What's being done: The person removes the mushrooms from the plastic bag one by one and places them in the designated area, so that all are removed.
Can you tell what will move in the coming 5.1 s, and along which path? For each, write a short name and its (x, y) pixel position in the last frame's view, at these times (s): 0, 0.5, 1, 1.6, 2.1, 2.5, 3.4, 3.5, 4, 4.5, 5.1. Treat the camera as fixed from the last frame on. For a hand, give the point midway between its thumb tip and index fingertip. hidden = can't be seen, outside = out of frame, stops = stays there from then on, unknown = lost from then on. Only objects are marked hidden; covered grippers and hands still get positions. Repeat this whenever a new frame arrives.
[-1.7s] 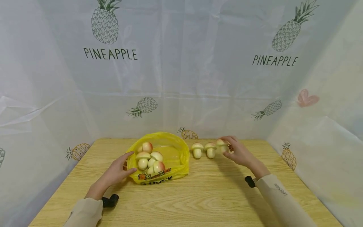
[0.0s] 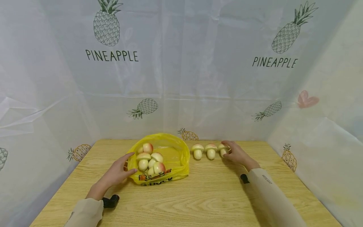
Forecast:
right hand: (224, 150) (224, 150) (227, 149) (220, 145) (202, 145) (190, 148) (163, 154) (160, 154) (152, 157) (152, 157) (160, 155)

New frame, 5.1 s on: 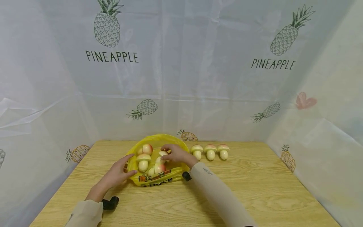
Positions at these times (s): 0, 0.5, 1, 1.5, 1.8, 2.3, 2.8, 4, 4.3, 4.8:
cream toy mushroom with red-tinged cap: (162, 157) (168, 157) stops
right hand: (160, 156) (167, 155) (169, 154) (165, 158) (165, 159) (165, 158) stops

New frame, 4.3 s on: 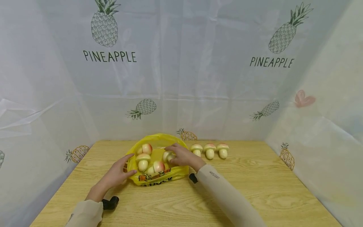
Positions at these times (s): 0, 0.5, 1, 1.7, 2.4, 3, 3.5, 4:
cream toy mushroom with red-tinged cap: (169, 157) (169, 156) (175, 151) (201, 149) (228, 145) (234, 146) (235, 149) (235, 149)
right hand: (167, 157) (166, 156) (172, 153) (201, 151) (230, 145) (237, 147) stops

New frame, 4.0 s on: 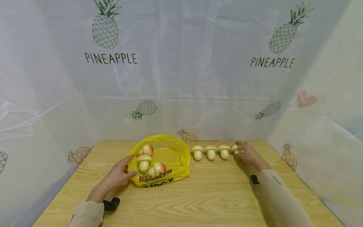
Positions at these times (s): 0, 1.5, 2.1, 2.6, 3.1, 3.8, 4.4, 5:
cream toy mushroom with red-tinged cap: (158, 168) (158, 168) (158, 168) (158, 168) (158, 168) (158, 168) (157, 168) (163, 162)
right hand: (238, 149) (232, 145) (205, 146) (183, 150) (168, 157) (156, 165) (156, 167) (161, 160)

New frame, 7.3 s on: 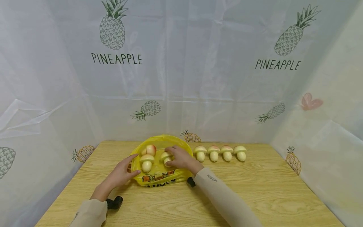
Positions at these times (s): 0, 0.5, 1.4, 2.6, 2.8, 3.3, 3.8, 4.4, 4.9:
cream toy mushroom with red-tinged cap: (167, 160) (167, 159) (170, 155) (197, 157) (201, 158) (208, 161) stops
right hand: (165, 158) (164, 159) (168, 155) (197, 157) (202, 158) (209, 161) stops

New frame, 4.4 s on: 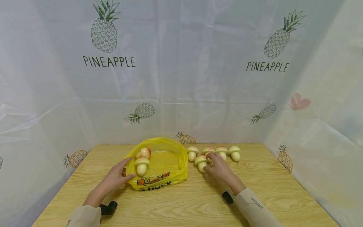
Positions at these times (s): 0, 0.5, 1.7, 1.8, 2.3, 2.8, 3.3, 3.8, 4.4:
right hand: (206, 164) (206, 162) (191, 163) (187, 162) (163, 162) (148, 161) (142, 162) (138, 163) (136, 165)

